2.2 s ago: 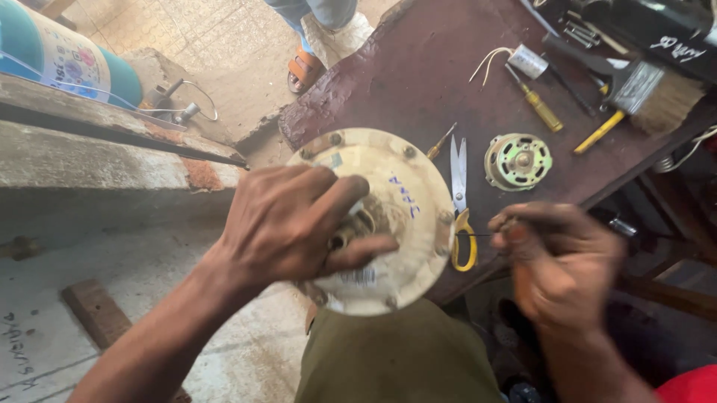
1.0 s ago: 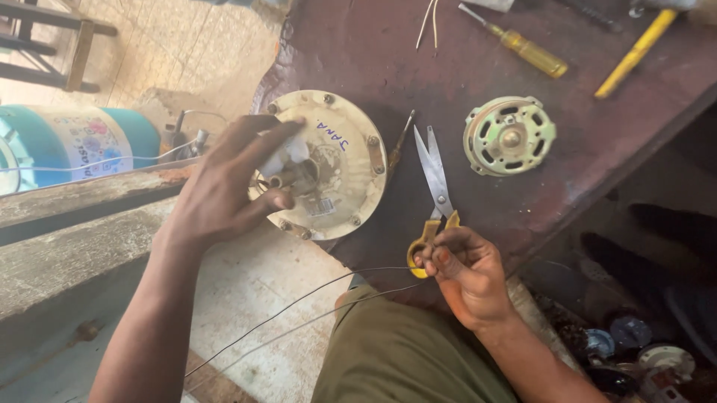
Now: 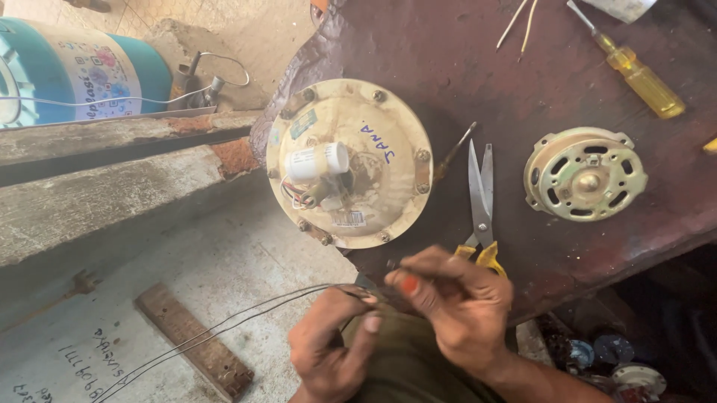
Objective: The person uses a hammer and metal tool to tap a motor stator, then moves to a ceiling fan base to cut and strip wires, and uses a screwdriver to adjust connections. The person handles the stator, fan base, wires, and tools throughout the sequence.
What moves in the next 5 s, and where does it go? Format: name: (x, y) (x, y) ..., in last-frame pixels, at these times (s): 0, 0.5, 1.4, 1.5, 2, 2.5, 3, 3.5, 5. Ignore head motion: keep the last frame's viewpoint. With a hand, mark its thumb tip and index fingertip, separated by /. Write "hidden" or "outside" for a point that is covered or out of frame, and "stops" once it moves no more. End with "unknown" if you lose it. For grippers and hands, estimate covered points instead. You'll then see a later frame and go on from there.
thin black test wire: (325, 287) (309, 266) (259, 327) (287, 310) (263, 322) (314, 254) (334, 262) (330, 259) (352, 283)
thin black test wire: (392, 269) (372, 204) hidden hidden hidden (359, 229) (347, 223) (342, 228) (392, 218)
left hand: (369, 314)/(362, 302) (304, 290)/(301, 281) (345, 259)/(337, 247) (365, 253)/(362, 241) (338, 256)/(332, 242) (315, 277)/(310, 268) (333, 283)/(330, 279) (333, 278)/(327, 279) (351, 297)/(340, 297)
right hand: (409, 284)/(406, 264) (387, 218)/(383, 197) (380, 206)/(377, 196) (378, 202)/(374, 194) (393, 191)/(394, 180) (369, 237)/(367, 226) (361, 234)/(358, 225) (356, 242)/(354, 232) (394, 231)/(398, 217)

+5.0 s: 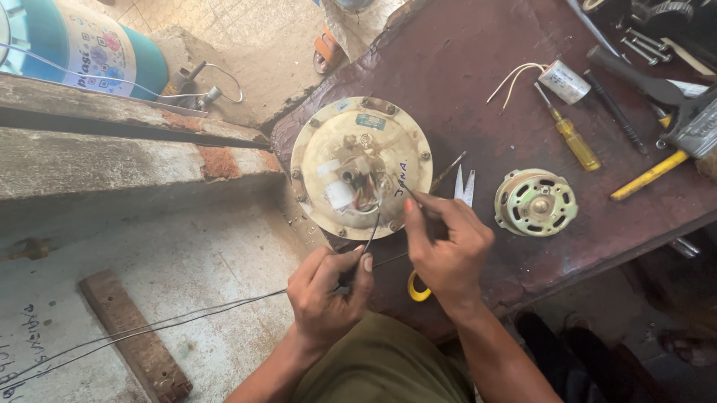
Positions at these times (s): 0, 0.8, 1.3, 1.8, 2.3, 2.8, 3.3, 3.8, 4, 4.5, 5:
thin black test wire: (369, 243) (404, 271) (437, 290) (444, 285) (376, 274) (311, 215) (316, 210) (322, 208) (324, 208) (317, 217) (320, 211)
thin black test wire: (411, 196) (419, 267) (476, 284) (464, 280) (412, 253) (397, 189) (393, 184) (388, 183) (387, 185) stops
left hand: (365, 255)/(356, 253) (398, 300)/(380, 275) (382, 276)/(362, 253) (357, 203)/(328, 168) (386, 296)/(380, 280) (304, 237)/(307, 228) (309, 228)/(312, 222) (312, 228)/(315, 218) stops
right hand: (411, 207)/(417, 196) (413, 287)/(415, 274) (472, 297)/(467, 287) (461, 293)/(458, 285) (408, 268)/(415, 257) (403, 200)/(409, 190) (398, 195)/(402, 181) (394, 195)/(397, 181) (392, 197)/(396, 183) (389, 202)/(393, 189) (390, 200)/(396, 189)

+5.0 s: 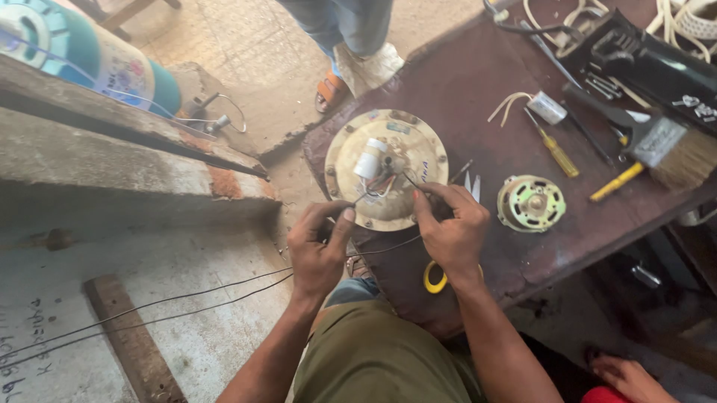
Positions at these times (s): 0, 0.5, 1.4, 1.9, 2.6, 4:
thin black test wire: (356, 201) (355, 196) (349, 199) (353, 197) (368, 245) hidden
thin black test wire: (413, 185) (418, 183) (408, 185) (409, 183) (426, 247) hidden
left hand: (350, 213)/(349, 206) (347, 210)/(346, 203) (345, 212)/(344, 206) (348, 206)/(347, 200) (372, 258)/(370, 249) (632, 262)/(645, 247)
right hand: (418, 194)/(423, 185) (423, 194)/(424, 181) (416, 196)/(416, 183) (415, 195)/(416, 183) (428, 256)/(425, 246) (540, 383)/(534, 376)

